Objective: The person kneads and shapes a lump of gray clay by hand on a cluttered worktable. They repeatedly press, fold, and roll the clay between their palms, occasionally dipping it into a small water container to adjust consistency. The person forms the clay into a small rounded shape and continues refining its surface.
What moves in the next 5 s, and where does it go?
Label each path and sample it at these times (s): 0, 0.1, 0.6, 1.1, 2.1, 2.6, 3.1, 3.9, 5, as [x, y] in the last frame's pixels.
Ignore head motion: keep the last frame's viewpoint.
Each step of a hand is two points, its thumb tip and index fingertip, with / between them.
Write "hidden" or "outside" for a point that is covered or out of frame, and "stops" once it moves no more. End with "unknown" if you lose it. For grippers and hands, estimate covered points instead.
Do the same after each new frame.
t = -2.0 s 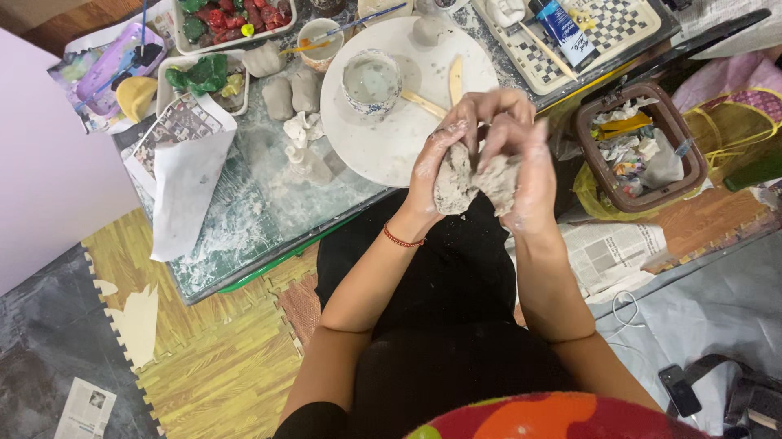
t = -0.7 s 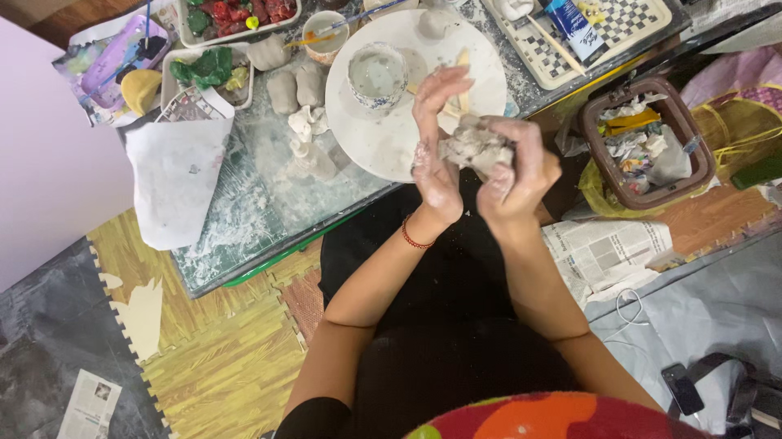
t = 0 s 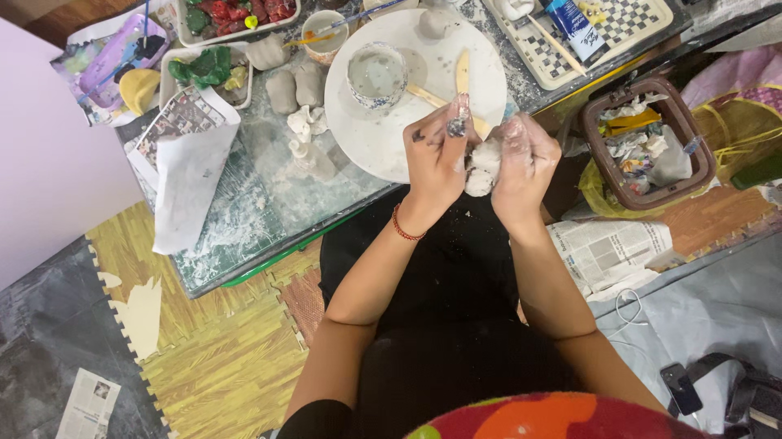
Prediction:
gray clay lump: [484, 166] [487, 166] [517, 164] [497, 175] [490, 168] [517, 151] [482, 159] [540, 165] [547, 180]
left hand: [462, 112]/[471, 129] [453, 106]/[467, 136] [444, 103]/[478, 124] [464, 121]/[530, 111] [433, 121]/[481, 141] [497, 138]/[492, 124] [459, 117]/[471, 127] [442, 104]/[457, 142] [428, 119]/[453, 160]
right hand: [512, 121]/[495, 144] [526, 116]/[499, 139] [575, 101]/[518, 149] [566, 82]/[543, 76] [466, 199]/[527, 133] [514, 141]/[510, 130] [514, 123]/[497, 137] [570, 123]/[517, 160] [579, 131]/[536, 150]

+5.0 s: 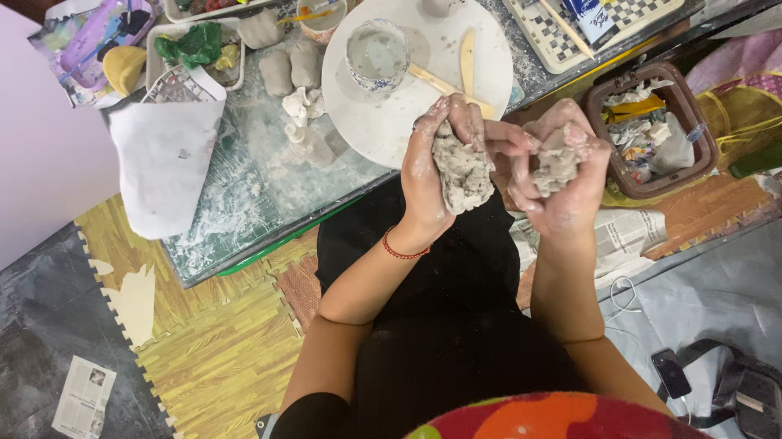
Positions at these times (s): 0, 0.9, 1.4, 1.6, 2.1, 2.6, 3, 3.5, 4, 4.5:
gray clay lump: [556, 168] [570, 188] [576, 198] [578, 198] [552, 197] [532, 210] [529, 218] [550, 200] [553, 210] [534, 208]
left hand: [430, 102]/[457, 147] [430, 139]/[457, 197] [441, 146]/[459, 204] [443, 146]/[462, 204] [411, 160]/[445, 205] [411, 192]/[453, 216] [421, 229]/[465, 230] [401, 175]/[444, 208] [419, 136]/[449, 174] [432, 129]/[458, 159]
right hand: [592, 115]/[544, 136] [522, 169]/[542, 160] [526, 172]/[555, 168] [527, 171]/[555, 167] [546, 190]/[532, 169] [533, 188]/[530, 178] [540, 192]/[532, 185] [549, 192]/[553, 159] [522, 195]/[522, 191] [496, 200]/[503, 189]

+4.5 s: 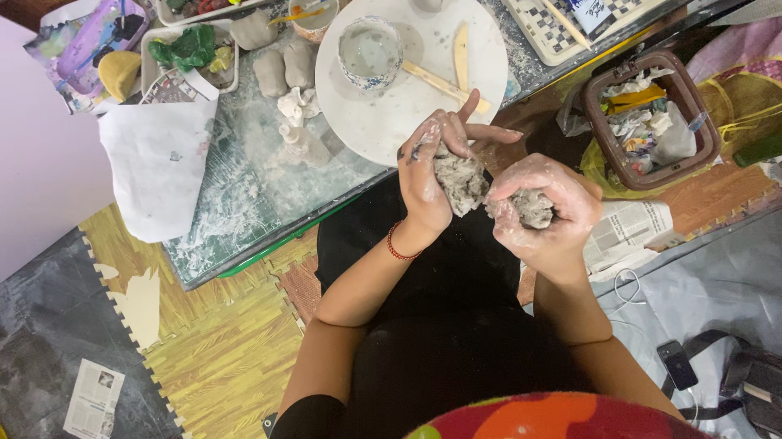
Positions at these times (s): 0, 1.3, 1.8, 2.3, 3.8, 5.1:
gray clay lump: [532, 207] [560, 185] [614, 167] [612, 176] [596, 171] [535, 191]
left hand: [428, 130]/[455, 159] [466, 125]/[472, 140] [511, 191]/[517, 171] [518, 195]/[519, 167] [521, 220]/[511, 199] [481, 135]/[484, 131]
right hand: [494, 200]/[500, 189] [511, 179]/[518, 170] [543, 160]/[578, 142] [544, 171]/[593, 148] [540, 205]/[554, 174] [480, 198]/[522, 149]

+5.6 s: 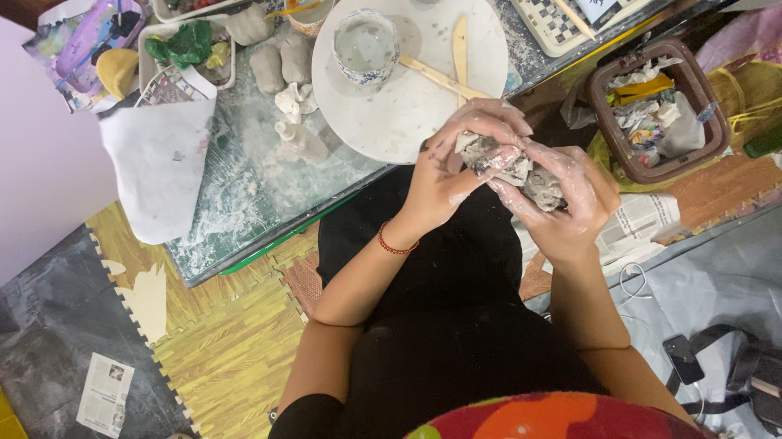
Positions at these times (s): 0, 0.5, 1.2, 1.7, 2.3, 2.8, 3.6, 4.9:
gray clay lump: [513, 168] [506, 167] [536, 181] [524, 150] [470, 173] [473, 150] [466, 152] [473, 140]
left hand: [509, 162]/[508, 147] [502, 164]/[499, 140] [429, 112]/[430, 168] [442, 102]/[480, 129] [453, 125]/[471, 156] [438, 94]/[485, 88] [424, 111]/[465, 63] [434, 121]/[442, 49]
right hand: [490, 175]/[528, 145] [482, 179]/[522, 148] [584, 137]/[531, 172] [554, 134]/[534, 89] [517, 144]/[563, 80] [450, 187]/[485, 121] [513, 108]/[483, 127] [485, 102]/[480, 120]

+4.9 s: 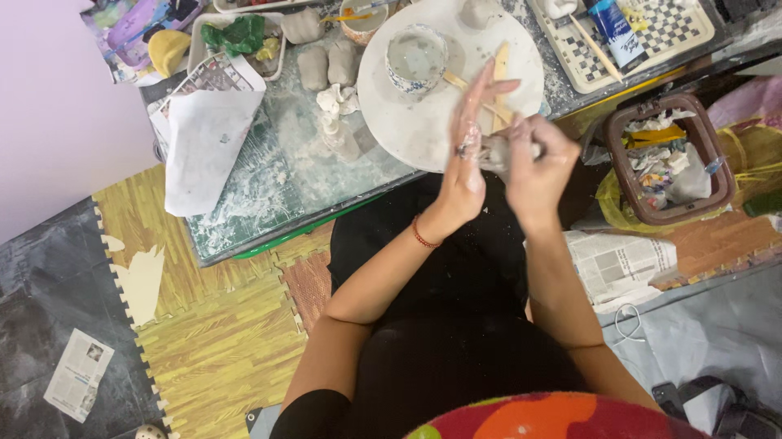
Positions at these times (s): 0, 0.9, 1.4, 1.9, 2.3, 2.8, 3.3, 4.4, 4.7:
gray clay lump: [503, 152] [444, 80] [455, 93] [480, 104] [505, 102] [476, 121] [474, 136] [555, 100] [580, 135]
left hand: [475, 127]/[488, 65] [425, 82]/[416, 61] [433, 94]/[426, 71] [440, 90]/[458, 76] [437, 96]/[447, 62] [462, 107]/[468, 107] [449, 97]/[468, 109] [492, 49]/[482, 19] [486, 34]/[479, 1]
right hand: [517, 119]/[509, 137] [448, 83]/[468, 54] [473, 74]/[477, 85] [496, 86]/[490, 95] [508, 100]/[520, 89] [472, 119]/[490, 126] [505, 111]/[502, 124] [592, 77]/[568, 52] [655, 88]/[586, 143]

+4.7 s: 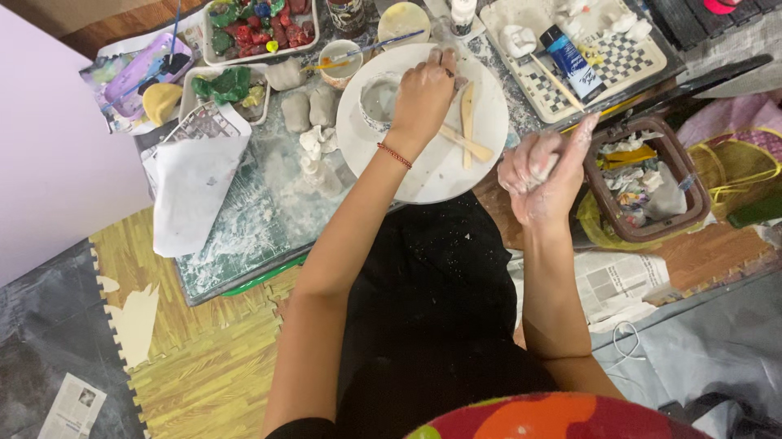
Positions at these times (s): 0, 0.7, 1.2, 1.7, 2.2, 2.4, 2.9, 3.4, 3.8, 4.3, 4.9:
gray clay lump: [541, 168] hidden hidden hidden [377, 234] [376, 233] [375, 229] [345, 223] [286, 258] [285, 240] [296, 248]
ragged piece of gray clay: [455, 76] [459, 127] stops
small clear spray bottle: [321, 177] [321, 177] [321, 177] [321, 177] [321, 177] [321, 177] [321, 177] [327, 182] [331, 185] [356, 228] [372, 253]
left hand: [456, 80]/[447, 53] [438, 146]/[478, 112] [389, 140]/[419, 173] [343, 164]/[340, 92] [343, 205]/[348, 109] [359, 210]/[383, 131] [350, 243]/[368, 151] [287, 199]/[314, 134] [231, 236]/[271, 261] [228, 222]/[245, 207] [238, 230]/[264, 196]
right hand: [601, 126]/[547, 176] [425, 173]/[464, 89] [402, 162]/[414, 116] [380, 199]/[395, 119] [371, 259]/[365, 172] [363, 238]/[342, 144] [392, 216]/[392, 109] [375, 230]/[351, 143] [323, 199]/[338, 146] [358, 219]/[342, 164] [356, 258]/[353, 227]

